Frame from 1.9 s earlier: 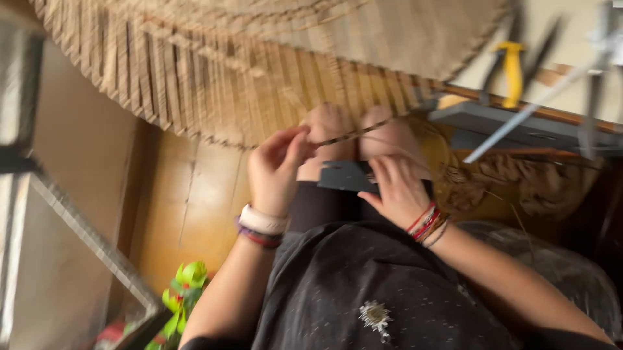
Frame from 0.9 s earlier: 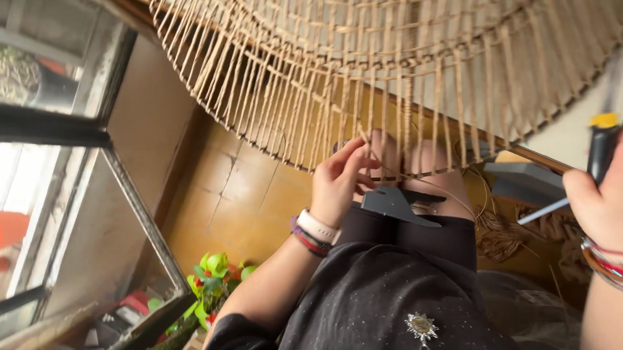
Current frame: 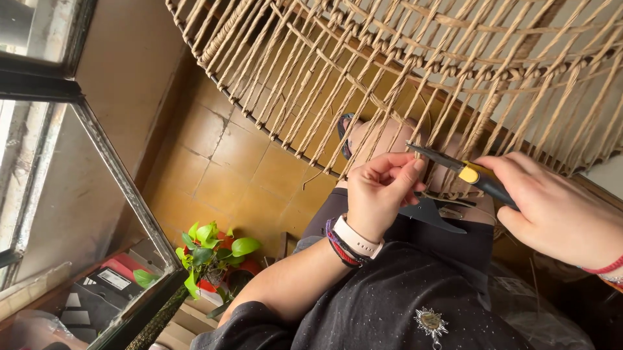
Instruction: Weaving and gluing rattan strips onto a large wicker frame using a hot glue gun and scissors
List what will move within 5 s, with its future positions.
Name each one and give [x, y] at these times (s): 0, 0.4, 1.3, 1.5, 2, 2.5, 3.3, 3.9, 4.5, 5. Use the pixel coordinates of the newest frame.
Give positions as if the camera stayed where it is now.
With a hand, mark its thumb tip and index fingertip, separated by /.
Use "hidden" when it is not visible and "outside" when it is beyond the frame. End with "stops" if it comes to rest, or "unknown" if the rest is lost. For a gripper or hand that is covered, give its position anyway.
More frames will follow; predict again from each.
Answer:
yellow and black pliers: [471, 174] [474, 177] [483, 180] [485, 179] outside outside stops
left hand: [420, 164]/[420, 160] [421, 161]/[422, 162] [425, 164]/[427, 163] [433, 163]/[434, 163] [482, 160]/[472, 160] outside outside outside outside outside
right hand: [504, 205]/[481, 163] [510, 212]/[485, 161] [525, 205]/[501, 164] [525, 208]/[505, 170] [622, 202]/outside outside outside outside outside outside

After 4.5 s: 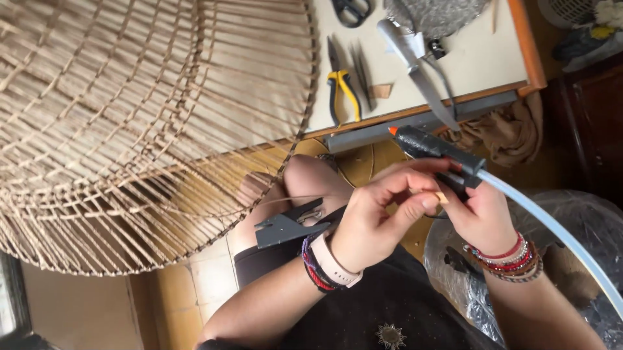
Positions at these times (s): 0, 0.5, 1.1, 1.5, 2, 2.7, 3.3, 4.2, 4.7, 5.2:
black and orange hot glue gun: [443, 157] [411, 175] [351, 188] [357, 176] [355, 201] [344, 210] [347, 205] [421, 148] [431, 19] hidden
small tan paper strip: [440, 197] [340, 210] [320, 224] [327, 222] [280, 214] [284, 215] [288, 217] [318, 181] [313, 123] [212, 196]
left hand: [436, 201]/[443, 198] [333, 216]/[337, 207] [300, 229]/[315, 240] [295, 223]/[307, 224] [267, 212]/[276, 219] [273, 213]/[280, 224] [279, 214]/[288, 220] [307, 176]/[318, 187] [301, 124]/[314, 134] [199, 203]/[219, 208]
right hand: [432, 190]/[432, 171] [405, 195]/[396, 188] [341, 220]/[338, 213] [347, 201]/[347, 192] [364, 221]/[353, 221] [350, 222]/[371, 244] [352, 216]/[375, 239] [417, 171]/[416, 161] [438, 50]/[452, 11] unknown

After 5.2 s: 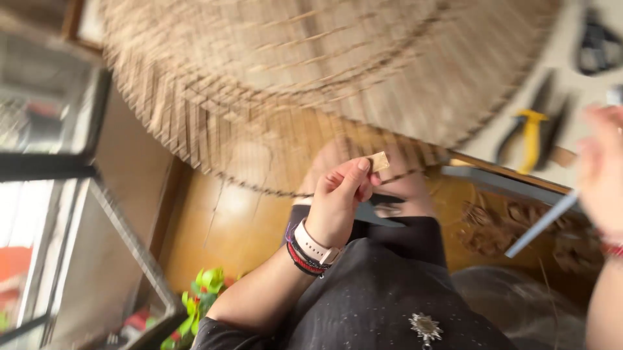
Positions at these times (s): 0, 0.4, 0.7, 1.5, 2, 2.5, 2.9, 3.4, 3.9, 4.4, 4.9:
small tan paper strip: [378, 161] [280, 175] [278, 168] [304, 162] [302, 160] [300, 157] [296, 163] [295, 162] [298, 166] hidden hidden
loose tan weaving cord: hidden [327, 191] [296, 168] [285, 168] [285, 166] [286, 167] [287, 168] [288, 169] [300, 169] [333, 168] [373, 167]
left hand: [363, 160]/[376, 176] [272, 181]/[287, 181] [270, 174]/[286, 169] [298, 164]/[313, 166] [295, 163]/[312, 165] [296, 159]/[310, 151] [305, 161]/[312, 152] [304, 161]/[311, 153] [284, 162]/[312, 158] [393, 219]/[384, 222] [505, 203]/[523, 194]

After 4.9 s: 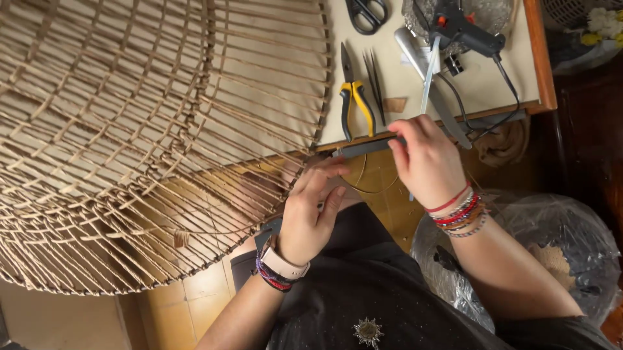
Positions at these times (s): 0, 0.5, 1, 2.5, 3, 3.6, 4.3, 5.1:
black-handled scissors: [362, 10] [362, 10] [351, 11] [208, 230] [165, 233] [120, 203] [241, 182] [224, 188]
small tan paper strip: hidden hidden hidden [151, 247] [143, 240] [135, 232] stops
loose tan weaving cord: [212, 222] hidden hidden [165, 276] [133, 314] [114, 325] [124, 321] [125, 323]
left hand: [341, 185]/[347, 171] [323, 145]/[328, 118] [299, 127]/[296, 97] [161, 267]/[149, 252] [145, 246]/[137, 239] [113, 247]/[140, 234] [121, 243]/[147, 235] [121, 245]/[149, 235]
right hand: [390, 142]/[390, 129] [362, 41]/[364, 12] [358, 50]/[370, 22] [221, 257]/[229, 248] [188, 262]/[185, 253] [142, 224]/[143, 215] [273, 207]/[242, 183] [254, 208]/[238, 183]

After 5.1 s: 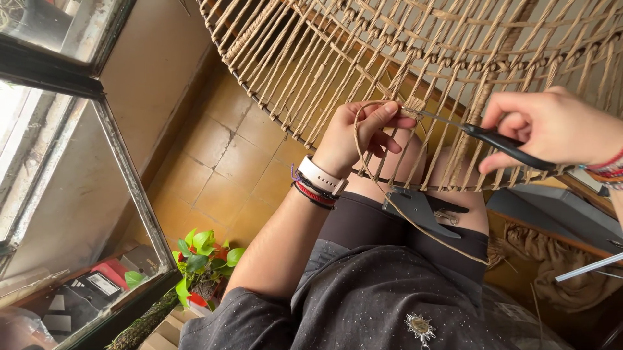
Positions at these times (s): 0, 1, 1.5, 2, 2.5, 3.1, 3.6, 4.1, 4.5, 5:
black and orange hot glue gun: hidden hidden hidden outside outside outside outside outside outside [592, 174]
black-handled scissors: [482, 134] [468, 126] [477, 127] [586, 193] outside outside stops
small tan paper strip: [413, 105] [412, 103] hidden hidden hidden hidden hidden hidden hidden [432, 126]
loose tan weaving cord: [372, 177] [372, 174] [373, 183] hidden hidden hidden hidden hidden hidden [494, 210]
left hand: [395, 105]/[407, 117] [396, 106]/[406, 118] [401, 121]/[414, 111] [580, 230]/[598, 176] outside outside outside outside [487, 215]/[492, 220] [443, 166]/[423, 130]
right hand: [489, 174]/[496, 140] [474, 165]/[488, 130] [480, 162]/[494, 129] [551, 233]/[582, 206] outside outside outside outside outside [588, 211]/[553, 210]

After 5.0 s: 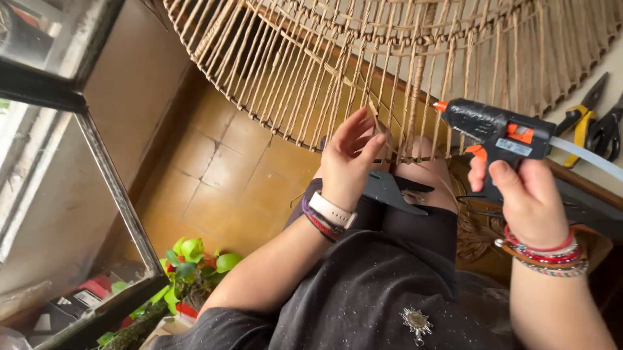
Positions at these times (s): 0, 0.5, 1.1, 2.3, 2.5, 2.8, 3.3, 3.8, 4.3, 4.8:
black and orange hot glue gun: [498, 131] [479, 121] [457, 122] [421, 123] [431, 122] [442, 129] [456, 158] [447, 153] [438, 146] [445, 120]
loose tan weaving cord: [428, 173] [391, 162] [367, 167] [368, 165] [368, 166] [374, 168] [409, 166] stops
left hand: [384, 140]/[367, 112] [369, 125]/[357, 110] [354, 131]/[359, 112] [357, 133]/[360, 107] [356, 133]/[359, 107] [355, 133]/[359, 107] [505, 135]/[481, 119] [493, 131]/[483, 129] [478, 127]/[465, 122] [354, 129]/[353, 121]
right hand: [496, 161]/[476, 167] [481, 145]/[463, 157] [448, 147]/[436, 152] [412, 141]/[416, 162] [418, 143]/[414, 147] [433, 154]/[423, 150] [437, 176]/[469, 204] [436, 173]/[461, 201] [440, 168]/[455, 111] [456, 144]/[473, 88]

